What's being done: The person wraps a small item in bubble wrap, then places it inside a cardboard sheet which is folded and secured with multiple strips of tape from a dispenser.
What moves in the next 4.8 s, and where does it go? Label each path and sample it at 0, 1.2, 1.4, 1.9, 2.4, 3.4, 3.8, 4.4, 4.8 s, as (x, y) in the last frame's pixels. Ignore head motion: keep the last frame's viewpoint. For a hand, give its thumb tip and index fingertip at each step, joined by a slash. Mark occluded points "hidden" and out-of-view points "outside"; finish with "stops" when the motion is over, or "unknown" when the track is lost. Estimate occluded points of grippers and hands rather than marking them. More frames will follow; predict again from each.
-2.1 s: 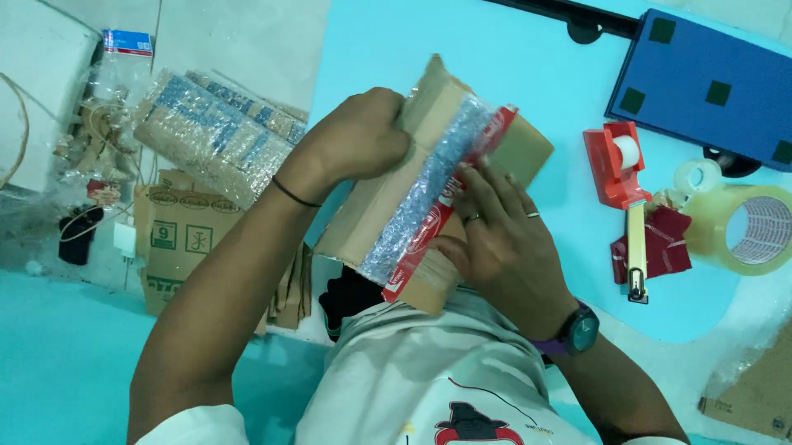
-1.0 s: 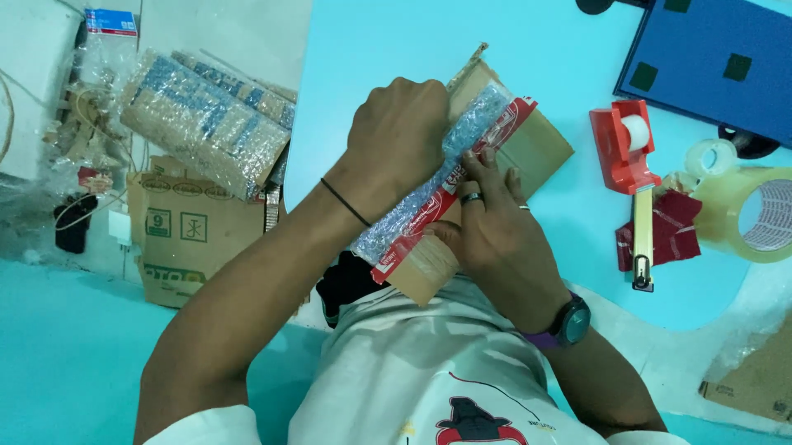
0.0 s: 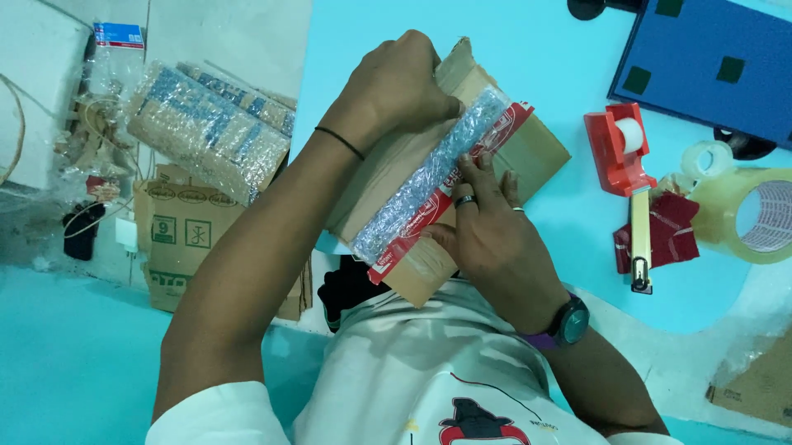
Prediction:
left hand: (460, 114)/(418, 98) (467, 92)/(441, 64) (469, 88)/(449, 67) (462, 78)/(459, 68) (407, 159)/(390, 135) (399, 165)/(370, 143) (393, 170)/(386, 153) (375, 195)/(359, 186) (375, 199)/(360, 194)
right hand: (424, 233)/(460, 202) (426, 232)/(453, 193) (424, 233)/(453, 200) (423, 232)/(454, 194) (423, 233)/(452, 192) (428, 216)/(459, 183) (424, 215)/(457, 183) (423, 219)/(457, 192) (424, 219)/(452, 172)

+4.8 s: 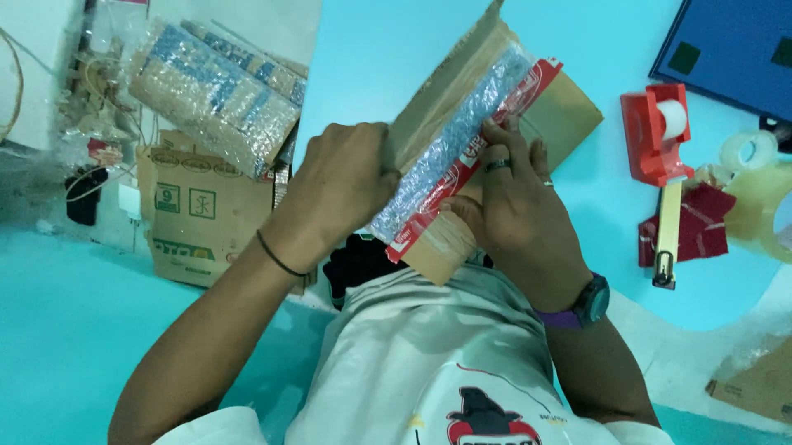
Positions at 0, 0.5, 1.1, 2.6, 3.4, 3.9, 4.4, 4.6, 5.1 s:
folded cardboard package with red stripe: (473, 146) (477, 148) (475, 151) (495, 157) (490, 165) (502, 153) (508, 138) (506, 137) (501, 139)
left hand: (391, 177)/(376, 171) (375, 192)/(368, 189) (352, 216)/(363, 205) (470, 128)/(481, 108) (446, 165)/(475, 106) (470, 184)/(476, 117) (461, 188)/(468, 99) (458, 166)/(446, 71) (467, 178)/(468, 82)
right hand: (443, 201)/(476, 152) (443, 202)/(477, 149) (444, 200)/(475, 148) (454, 196)/(500, 111) (460, 201)/(500, 110) (467, 196)/(491, 93) (474, 121)/(542, 38) (475, 121)/(528, 42) (470, 125)/(514, 46)

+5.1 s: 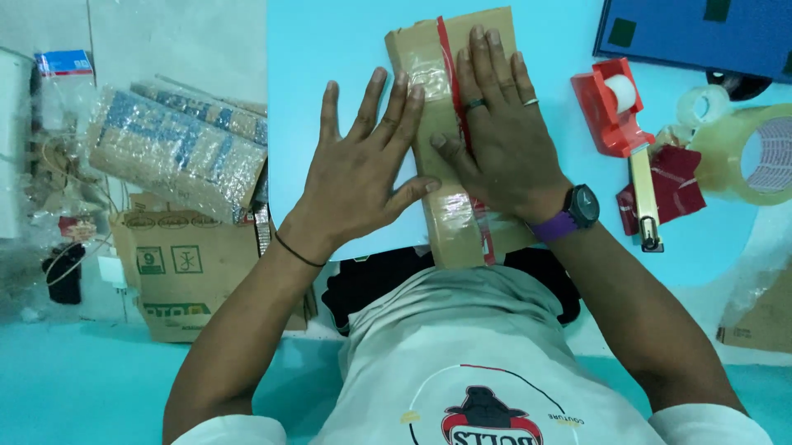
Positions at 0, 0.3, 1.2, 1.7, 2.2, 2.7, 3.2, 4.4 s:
folded cardboard package with red stripe: (465, 138) (462, 135) (462, 137) (466, 136) (462, 129) (462, 86) (469, 97) (469, 125)
left hand: (440, 183)/(421, 90) (441, 172)/(427, 87) (467, 222)/(420, 111) (463, 220)/(428, 124) (435, 187)/(418, 111) (419, 202)/(419, 201) (437, 236)/(454, 236) (467, 209)/(443, 157)
right hand: (432, 130)/(458, 47) (431, 128)/(456, 46) (429, 128)/(454, 48) (432, 122)/(455, 45) (427, 112)/(453, 30) (422, 64)/outside (430, 79)/outside (445, 125)/(518, 33)

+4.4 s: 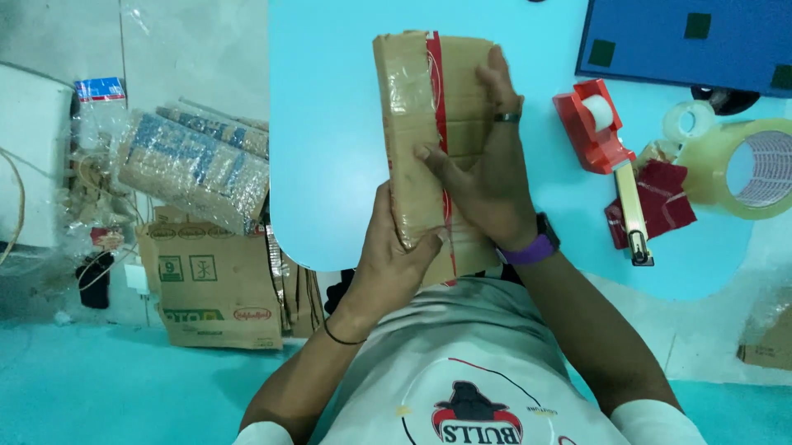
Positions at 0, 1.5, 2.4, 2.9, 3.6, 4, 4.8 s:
folded cardboard package with red stripe: (443, 155) (471, 101) (471, 150) (505, 208) (510, 208) (480, 149) (537, 300)
left hand: (444, 231)/(423, 183) (441, 232)/(435, 232) (442, 207)/(436, 140) (480, 299)/(491, 146) (464, 279)/(502, 174) (391, 141)/(404, 182) (496, 365)/(533, 325)
right hand: (420, 155)/(481, 74) (433, 171)/(487, 119) (450, 240)/(507, 164) (457, 261)/(520, 185) (467, 266)/(509, 179) (451, 230)/(511, 150) (447, 232)/(511, 152)

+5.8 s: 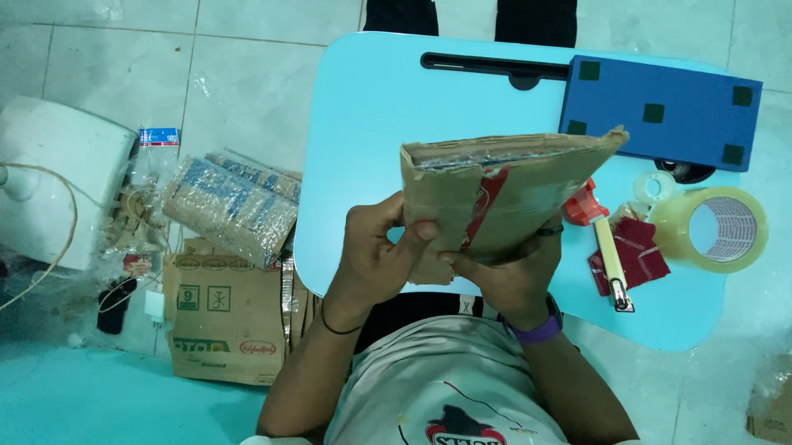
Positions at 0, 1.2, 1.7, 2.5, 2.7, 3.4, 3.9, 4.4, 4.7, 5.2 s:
folded cardboard package with red stripe: (495, 198) (439, 175) (442, 210) (454, 212) (457, 212) (457, 209) (460, 209) (459, 211) (448, 212) (430, 207)
large roll of clear packing tape: (713, 230) (713, 230) (713, 230) (713, 230) (713, 230) (713, 230) (712, 223) (755, 278) (565, 269) (458, 202)
left hand: (431, 230)/(438, 206) (416, 224)/(379, 151) (449, 229)/(444, 168) (464, 256)/(456, 172) (462, 255)/(456, 170) (463, 252)/(456, 170) (466, 251)/(457, 171) (464, 255)/(455, 174) (465, 256)/(455, 172) (465, 257)/(436, 158)
right hand: (447, 255)/(501, 195) (440, 215)/(488, 162) (438, 238)/(493, 189) (516, 246)/(526, 209) (632, 240)/(651, 214) (713, 239)/(744, 221) (658, 243)/(780, 196) (663, 315)/outside (539, 342)/(666, 245) (468, 233)/(497, 171)

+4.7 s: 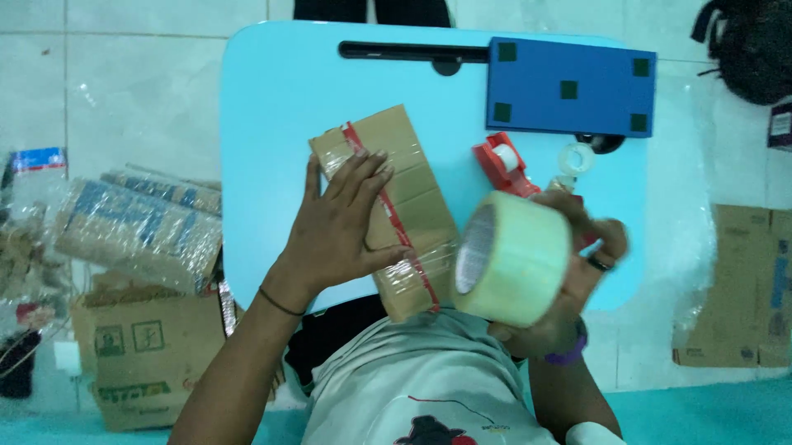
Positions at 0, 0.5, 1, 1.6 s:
folded cardboard package with red stripe: (390, 213) (370, 209) (353, 192) (353, 192)
large roll of clear packing tape: (511, 260) (397, 200) (380, 213) (357, 232)
left hand: (413, 255)/(392, 168) (414, 255)/(370, 155) (342, 256)/(340, 146) (336, 255)/(335, 211)
right hand: (495, 338)/(600, 226) (413, 233)/(435, 163) (384, 252)/(417, 174) (356, 285)/(392, 201)

